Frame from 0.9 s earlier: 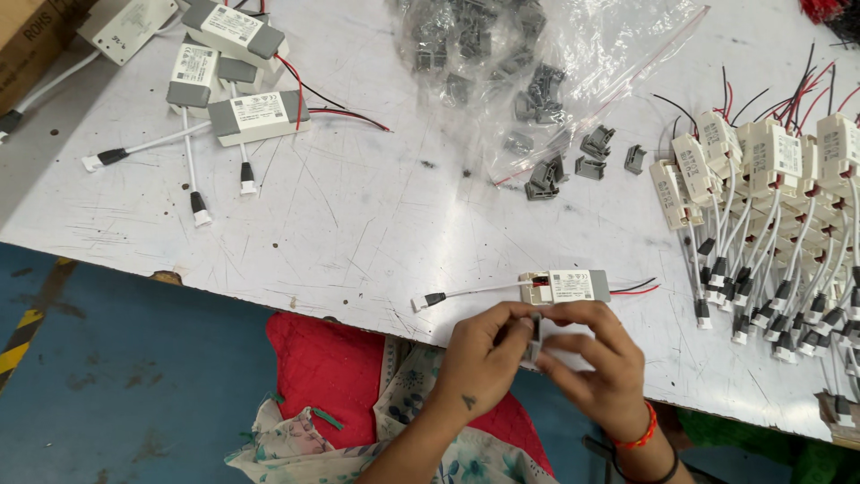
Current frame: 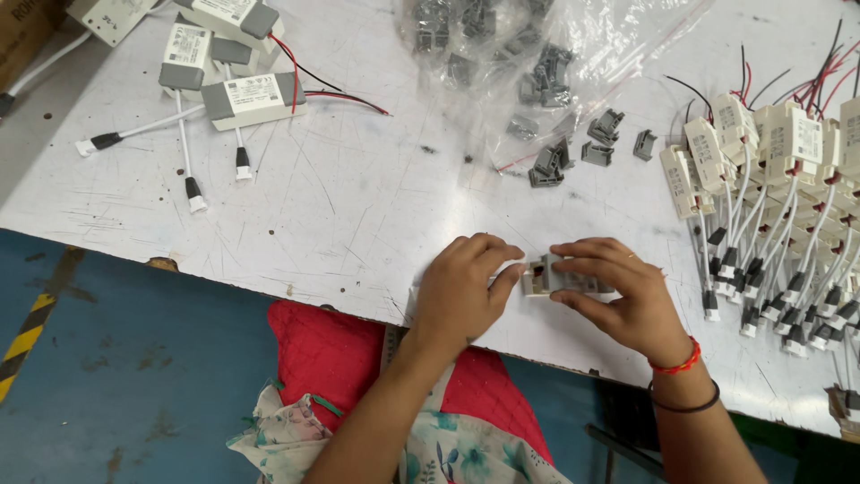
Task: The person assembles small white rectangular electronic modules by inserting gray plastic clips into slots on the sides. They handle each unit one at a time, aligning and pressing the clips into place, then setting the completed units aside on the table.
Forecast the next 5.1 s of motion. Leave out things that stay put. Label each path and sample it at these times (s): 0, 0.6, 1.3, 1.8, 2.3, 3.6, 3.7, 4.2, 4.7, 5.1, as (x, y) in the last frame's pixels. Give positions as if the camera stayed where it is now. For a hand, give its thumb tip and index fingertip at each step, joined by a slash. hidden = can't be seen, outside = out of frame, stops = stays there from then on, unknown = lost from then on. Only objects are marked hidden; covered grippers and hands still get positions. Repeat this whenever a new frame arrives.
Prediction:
white module with gray end cap: (567, 276) (564, 281) (552, 274) (548, 294) (539, 283) (542, 303) (542, 307) (487, 264) (506, 284) (506, 274)
gray plastic clip: (532, 297) (531, 280) (528, 261) (536, 281) (526, 279) (529, 295) (534, 295) (512, 248) hidden hidden
left hand: (521, 270)/(518, 260) (516, 277)/(513, 267) (518, 285)/(517, 248) (505, 285)/(520, 261) (516, 293)/(515, 254) (505, 304)/(526, 265) (501, 294)/(521, 264) (492, 281)/(476, 246) (508, 304)/(491, 267) (510, 294)/(492, 258)
right hand: (556, 300)/(559, 266) (550, 304)/(543, 277) (531, 291)/(530, 252) (523, 308)/(533, 268) (514, 306)/(529, 258) (528, 264)/(518, 271) (525, 259)/(510, 267) (607, 241)/(575, 253) (546, 211)/(523, 255) (553, 218)/(522, 233)

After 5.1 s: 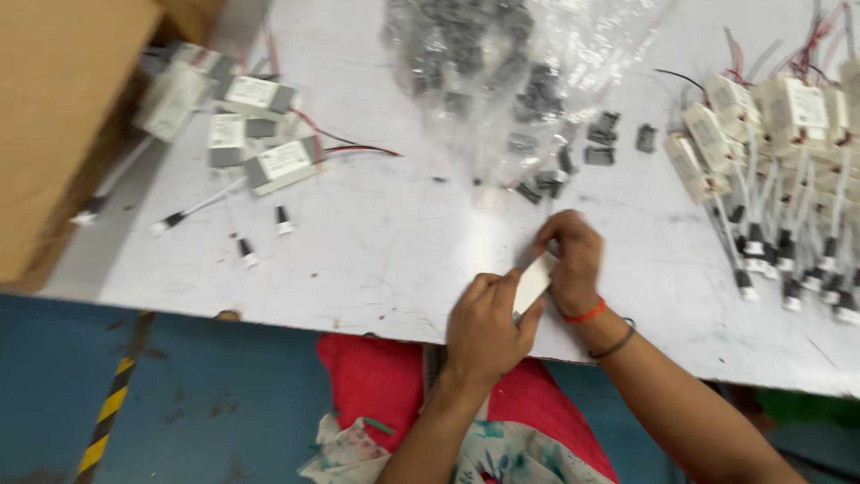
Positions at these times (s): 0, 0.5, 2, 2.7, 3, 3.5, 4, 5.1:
white module with gray end cap: (533, 282) (203, 114) (192, 132) (192, 132) (192, 132) (192, 132) (192, 132) hidden
white module with open ends: hidden hidden (615, 189) (570, 235) (602, 293) (596, 290) (586, 296) (586, 296)
white module with open ends: hidden hidden (571, 213) (526, 256) (540, 258) (557, 269) (502, 245) (470, 244)
white module with open ends: hidden hidden (555, 241) (503, 272) (506, 278) (530, 259) (519, 280) (468, 280)
left hand: (541, 301)/(518, 269) (174, 103)/(147, 101) (435, 225)/(424, 216) (508, 296)/(504, 241) (524, 308)/(506, 247) (547, 294)/(535, 263) (503, 280)/(503, 256) (460, 306)/(451, 278)
right hand: (571, 222)/(544, 241) (581, 206)/(549, 223) (552, 285)/(562, 255) (559, 263)/(530, 218) (589, 321)/(561, 269) (614, 286)/(618, 274) (633, 267)/(643, 265) (529, 209)/(530, 198)

